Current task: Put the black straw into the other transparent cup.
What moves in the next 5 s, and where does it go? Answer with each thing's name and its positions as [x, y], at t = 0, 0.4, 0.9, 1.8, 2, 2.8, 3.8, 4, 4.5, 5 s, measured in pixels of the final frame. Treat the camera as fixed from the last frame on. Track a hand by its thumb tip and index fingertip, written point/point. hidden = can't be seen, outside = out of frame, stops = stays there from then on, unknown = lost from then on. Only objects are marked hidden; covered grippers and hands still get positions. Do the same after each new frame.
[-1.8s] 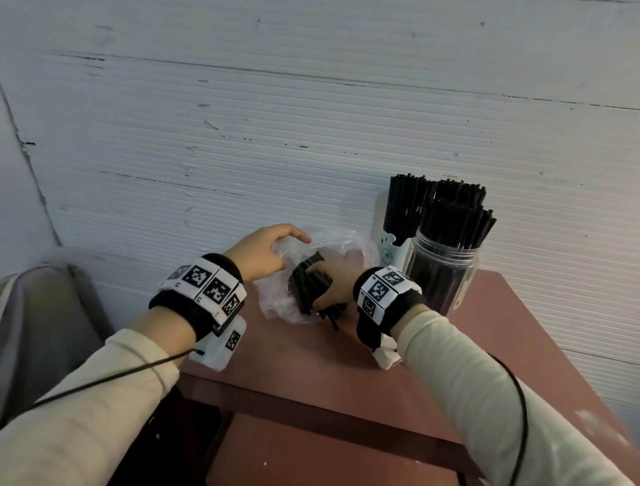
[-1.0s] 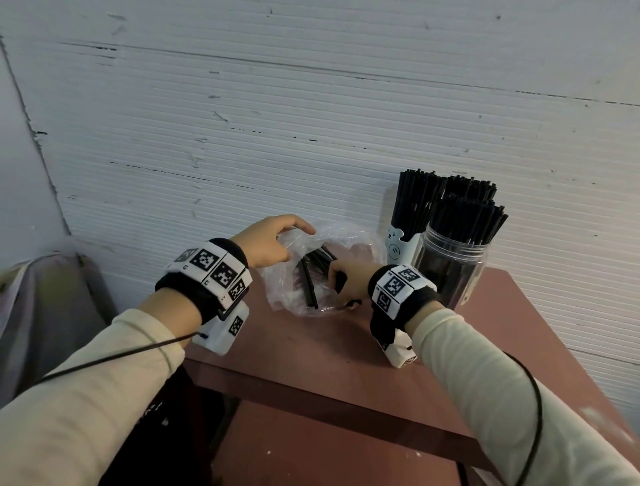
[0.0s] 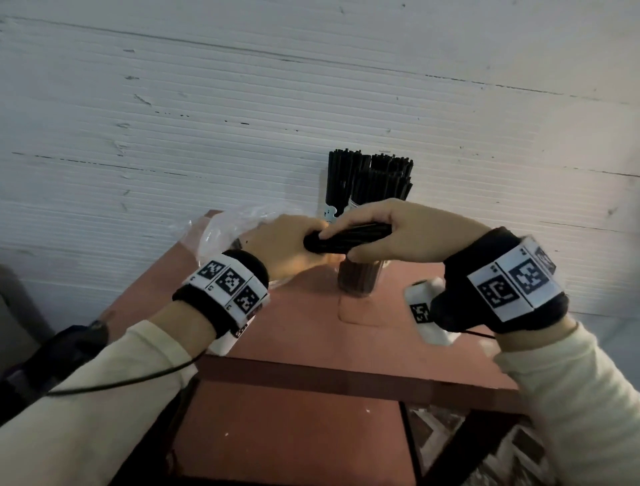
thick bundle of black straws: [348, 238] [334, 251] [327, 264] [439, 164] [460, 126] [426, 119] [415, 123] [415, 133] [400, 161] [394, 166]
left hand: [345, 254]/[335, 252] [372, 253]/[361, 259] [360, 285]/[356, 288] [389, 249]/[358, 196] [388, 233]/[355, 168] [405, 209]/[390, 197] [396, 208]/[389, 199] [396, 222]/[384, 196] [391, 231]/[373, 190] [387, 228]/[370, 198]
right hand: [348, 254]/[321, 238] [334, 182]/[316, 177] [324, 217]/[323, 217] [409, 156]/[418, 170] [437, 116]/[444, 125] [400, 110]/[412, 129] [391, 116]/[402, 135] [393, 124]/[403, 141] [373, 158]/[381, 174] [390, 113]/[427, 69]

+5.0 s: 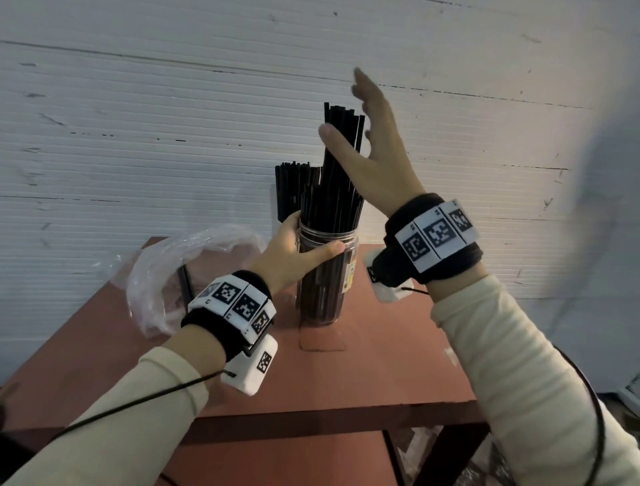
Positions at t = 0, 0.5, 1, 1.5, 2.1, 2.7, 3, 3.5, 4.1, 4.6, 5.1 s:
thick bundle of black straws: [338, 180] [329, 228] [323, 233] hidden hidden hidden hidden hidden hidden hidden hidden
small bunch of black straws: [185, 287] [185, 287] [185, 287] [185, 287] [191, 308] [222, 278] [252, 264] [265, 281] [381, 160] [380, 134] [375, 140]
left hand: [340, 245]/[320, 213] [349, 242]/[317, 212] [349, 240]/[318, 213] [226, 232]/[240, 206] [160, 282]/[185, 247] [231, 297]/[243, 254] [281, 252]/[258, 297] [295, 289]/[282, 325] [308, 271]/[297, 224] [348, 230]/[330, 197] [350, 225]/[338, 205]
right hand: [327, 126]/[360, 77] [321, 192]/[315, 172] [324, 201]/[314, 184] [263, 198]/[250, 195] [177, 323]/[178, 313] [241, 263]/[228, 277] [257, 221]/[250, 214] [258, 240]/[260, 195] [366, 141]/[365, 151] [365, 120]/[373, 127] [359, 123]/[366, 132]

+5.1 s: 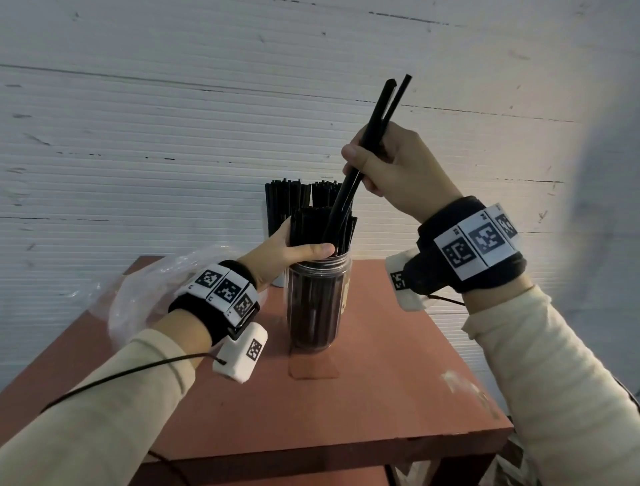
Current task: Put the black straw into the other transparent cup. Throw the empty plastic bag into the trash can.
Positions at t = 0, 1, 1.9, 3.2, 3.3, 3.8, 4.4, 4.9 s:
clear plastic jar with yellow label: [316, 303] [314, 300] [314, 304] [370, 244] stops
clear plastic bag: [165, 291] [165, 291] [165, 291] [165, 291] [165, 291] [165, 291] [189, 301] [235, 220]
left hand: [339, 247]/[328, 225] [326, 266]/[307, 232] [318, 270]/[311, 238] [305, 230]/[276, 216] [305, 229]/[272, 212] [265, 186]/[242, 162] [166, 272]/[182, 255] [217, 230]/[208, 197]
right hand: [345, 145]/[352, 153] [327, 198]/[316, 179] [318, 257]/[346, 204] [359, 216]/[387, 206] [360, 217]/[396, 206] [312, 238]/[309, 244] [214, 329]/[212, 322] [235, 246]/[244, 185]

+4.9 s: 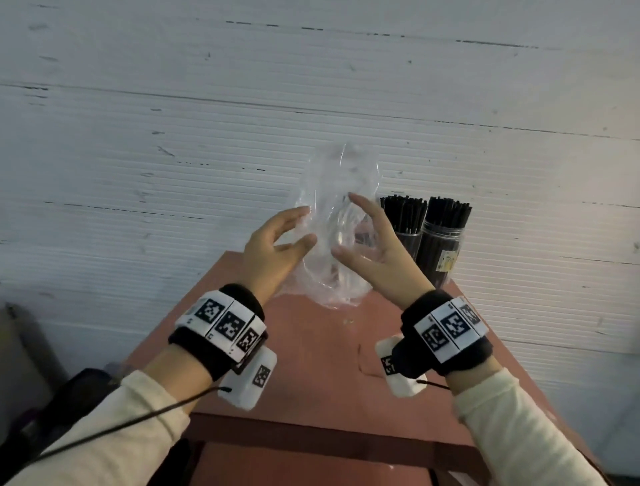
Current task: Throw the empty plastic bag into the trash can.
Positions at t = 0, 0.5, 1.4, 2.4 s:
clear plastic bag: [335, 225] [380, 254] [362, 258] [376, 273]
left hand: [317, 233]/[312, 204] [332, 234]/[326, 208] [331, 248]/[326, 194] [377, 278]/[373, 213]
right hand: [333, 247]/[345, 197] [387, 259]/[385, 225] [349, 242]/[362, 202] [356, 255]/[363, 208]

